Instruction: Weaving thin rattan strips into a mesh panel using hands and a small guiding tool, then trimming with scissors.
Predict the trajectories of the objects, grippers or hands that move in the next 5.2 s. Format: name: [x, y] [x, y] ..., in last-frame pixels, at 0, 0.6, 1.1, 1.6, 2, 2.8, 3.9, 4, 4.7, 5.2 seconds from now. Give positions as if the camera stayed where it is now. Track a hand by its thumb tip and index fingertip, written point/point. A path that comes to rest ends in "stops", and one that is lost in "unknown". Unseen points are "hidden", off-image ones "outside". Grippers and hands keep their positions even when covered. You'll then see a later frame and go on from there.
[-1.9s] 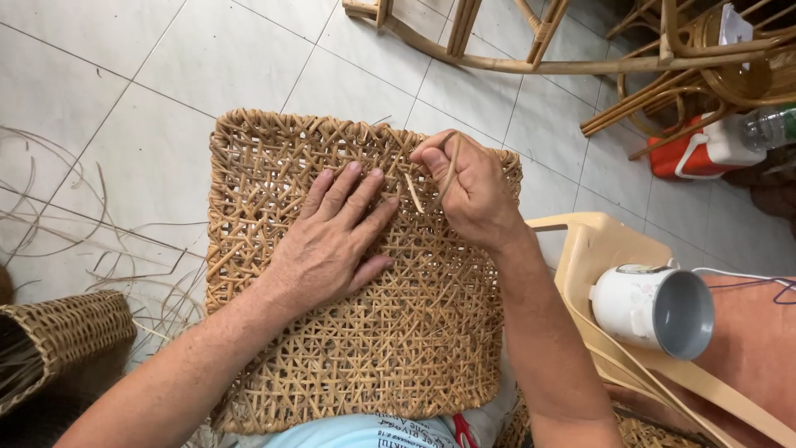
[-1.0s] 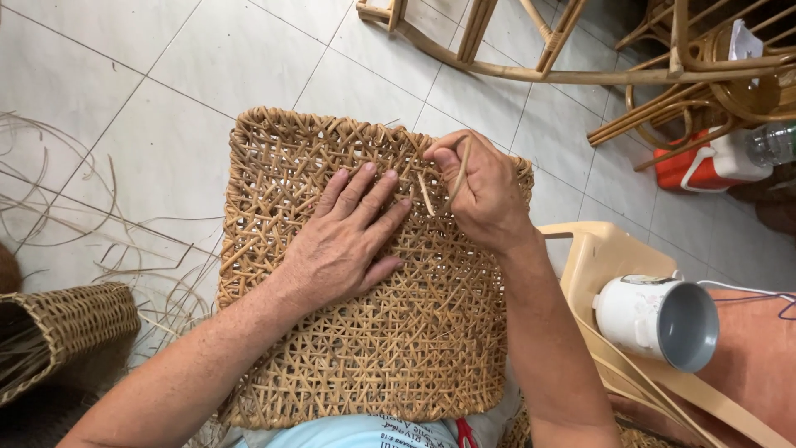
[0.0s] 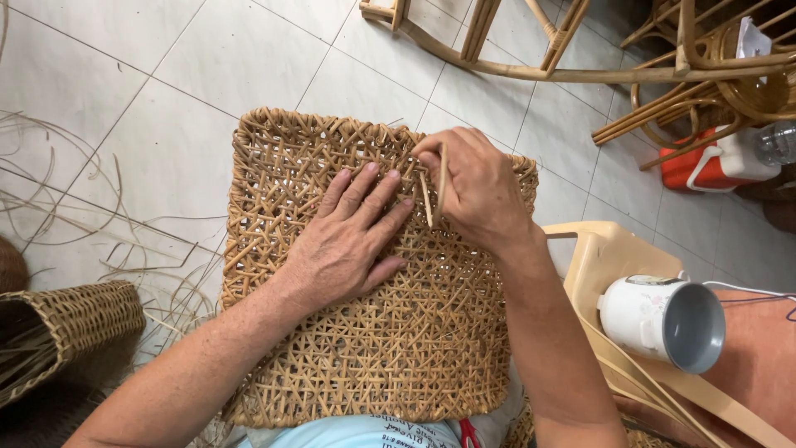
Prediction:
square woven rattan panel: [373, 269] [371, 271] [364, 269] [360, 275] [361, 277] [365, 275] [392, 284] stops
thin rattan strip: [442, 180] [447, 241] [446, 242] [437, 235] [444, 244] [437, 227] [510, 247] [506, 249] [503, 248] [493, 246]
left hand: [404, 260]/[407, 201] [403, 262]/[407, 202] [378, 200]/[400, 165] [393, 155]/[398, 139] [396, 147]/[392, 147] [395, 152]/[399, 150] [432, 186]/[443, 174] [436, 184]/[450, 169] [436, 170]/[452, 171] [431, 170]/[447, 169]
right hand: [427, 145]/[419, 156] [430, 192]/[420, 180] [431, 191]/[421, 179] [427, 190]/[416, 181] [426, 191]/[417, 181] [428, 188]/[420, 178] [486, 191]/[476, 185] [486, 194]/[473, 191] [488, 195]/[473, 189] [482, 200]/[481, 188]

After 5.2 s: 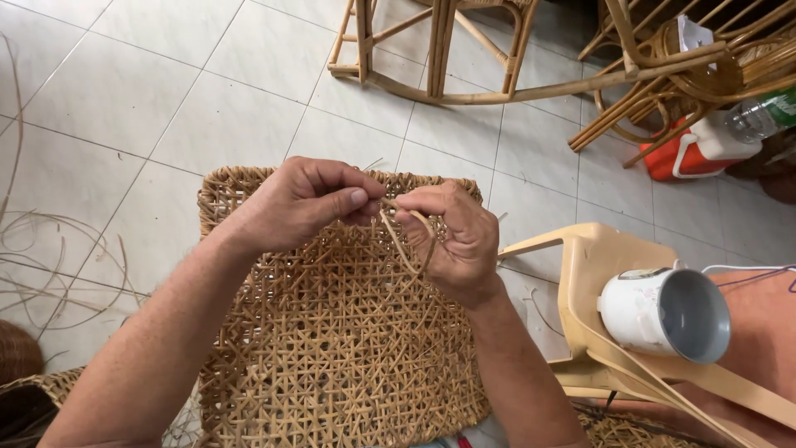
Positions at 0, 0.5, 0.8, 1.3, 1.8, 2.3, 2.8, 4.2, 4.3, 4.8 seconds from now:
thin rattan strip: [428, 253] [452, 216] [430, 210] [409, 197] [386, 190] [404, 221] [395, 255] [406, 249] [404, 250] [410, 244]
left hand: [360, 196]/[377, 192] [382, 258]/[382, 200] [385, 271]/[393, 214] [393, 292]/[408, 228] [394, 293]/[402, 226] [385, 305]/[405, 250] [363, 279]/[368, 251] [338, 193]/[344, 169] [339, 197]/[348, 176] [344, 193]/[346, 188]
right hand: [402, 213]/[398, 202] [426, 177]/[418, 172] [407, 182]/[402, 179] [377, 172]/[376, 180] [360, 163]/[361, 172] [382, 194]/[373, 197] [380, 226]/[376, 221] [383, 218]/[383, 215] [382, 217]/[384, 214] [389, 213]/[389, 209]

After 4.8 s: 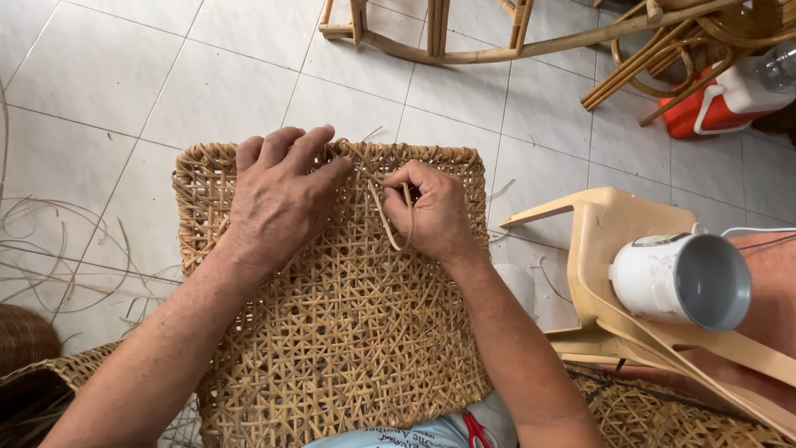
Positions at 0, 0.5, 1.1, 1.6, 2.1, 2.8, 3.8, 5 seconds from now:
thin rattan strip: [409, 227] [400, 224] [403, 222] [400, 223] [391, 216] [436, 237] [366, 230] [449, 227]
left hand: [338, 174]/[341, 168] [333, 176]/[341, 161] [324, 174]/[337, 165] [327, 176]/[337, 159] [330, 175]/[338, 161] [338, 196]/[343, 158] [310, 279]/[326, 270] [378, 271]/[397, 225]
right hand: [387, 194]/[387, 190] [383, 196]/[383, 193] [381, 193]/[382, 188] [382, 196]/[383, 194] [381, 191]/[382, 188] [411, 185]/[398, 184] [367, 276]/[361, 275] [426, 173]/[411, 173]

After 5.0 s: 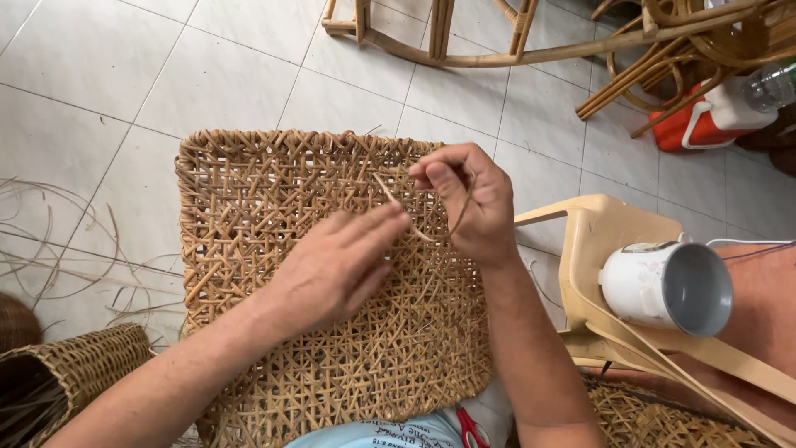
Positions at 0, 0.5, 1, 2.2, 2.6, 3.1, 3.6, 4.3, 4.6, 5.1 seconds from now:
thin rattan strip: [458, 221] [414, 169] [383, 168] [412, 230] [416, 234] [407, 235] [410, 235] [387, 200] [337, 126] [334, 109]
left hand: [383, 263]/[404, 218] [388, 256]/[416, 218] [394, 265]/[409, 211] [385, 276]/[402, 244] [346, 191]/[355, 167] [341, 165]/[345, 149] [337, 158]/[343, 154] [324, 118]/[325, 120] [314, 106]/[311, 99] [315, 68]/[294, 12]
right hand: [437, 168]/[422, 167] [384, 143]/[383, 156] [356, 135]/[367, 146] [384, 198]/[373, 195] [385, 194]/[380, 194] [379, 195]/[377, 193] [380, 195]/[376, 195] [384, 192]/[375, 173] [367, 173]/[372, 175] [361, 169]/[372, 172]

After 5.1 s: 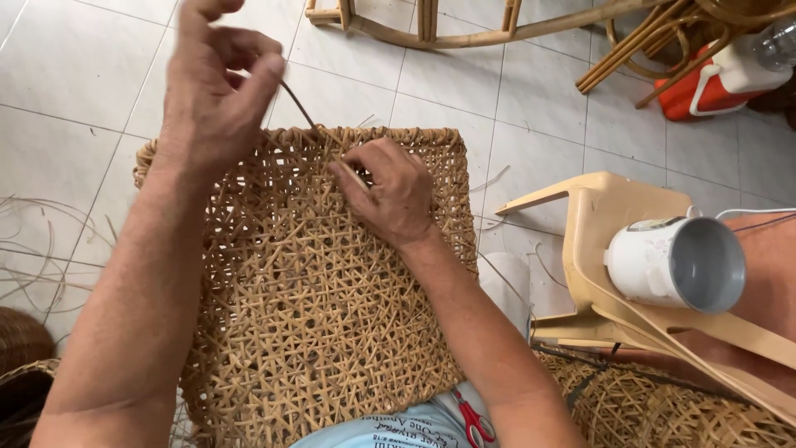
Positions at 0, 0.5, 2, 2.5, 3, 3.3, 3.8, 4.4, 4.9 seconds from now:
square woven rattan panel: [317, 274] [318, 273] [315, 268] [322, 275] [327, 281] [325, 285] [341, 287] [357, 437] outside
thin rattan strip: [296, 102] [321, 134] [325, 54] [246, 88] [305, 166] [289, 91] [293, 51] [331, 419] outside
left hand: [270, 60]/[237, 0] [304, 114]/[296, 129] [279, 39]/[290, 78] [280, 109]/[270, 123] [293, 99]/[275, 120] [296, 106]/[287, 119] [310, 94]/[293, 123] [318, 279]/[286, 303] outside
right hand: [333, 163]/[347, 165] [337, 166]/[338, 162] [340, 157]/[356, 170] [354, 140]/[343, 97] [322, 161]/[335, 143] [321, 162]/[334, 142] [339, 163]/[348, 121] [374, 375]/[404, 324] outside

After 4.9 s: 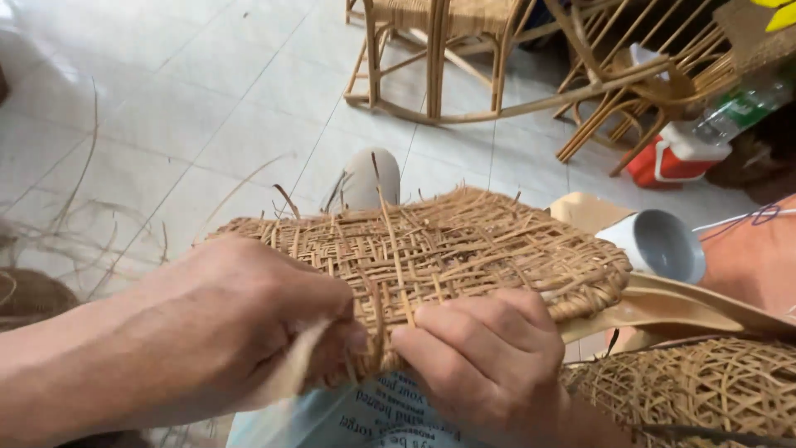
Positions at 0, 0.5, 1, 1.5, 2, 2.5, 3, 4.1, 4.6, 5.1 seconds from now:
square woven rattan panel: [417, 261] [376, 265] [367, 285] [377, 289] [376, 286] [377, 196] [346, 177] [353, 180] [351, 175] [344, 181]
thin rattan strip: [305, 348] outside [277, 367] [225, 352] [224, 327] [257, 291] [311, 307] [295, 286] [301, 275] [350, 224]
left hand: [348, 347]/[303, 379] [378, 444]/outside [390, 348]/[361, 348] [376, 349]/[347, 353] [376, 367]/[342, 372] [359, 271]/[348, 269] [362, 265]/[356, 253] [352, 254]/[343, 252] [351, 241]/[342, 241] [354, 221]/[339, 228]
right hand: [397, 335]/[397, 333] [429, 390]/[398, 365] outside/[412, 359] outside/[471, 363] [607, 368]/[570, 251] [519, 273]/[544, 192] [457, 260]/[475, 213] [352, 162]/[360, 166] [354, 152]/[362, 162] [369, 239]/[358, 229]

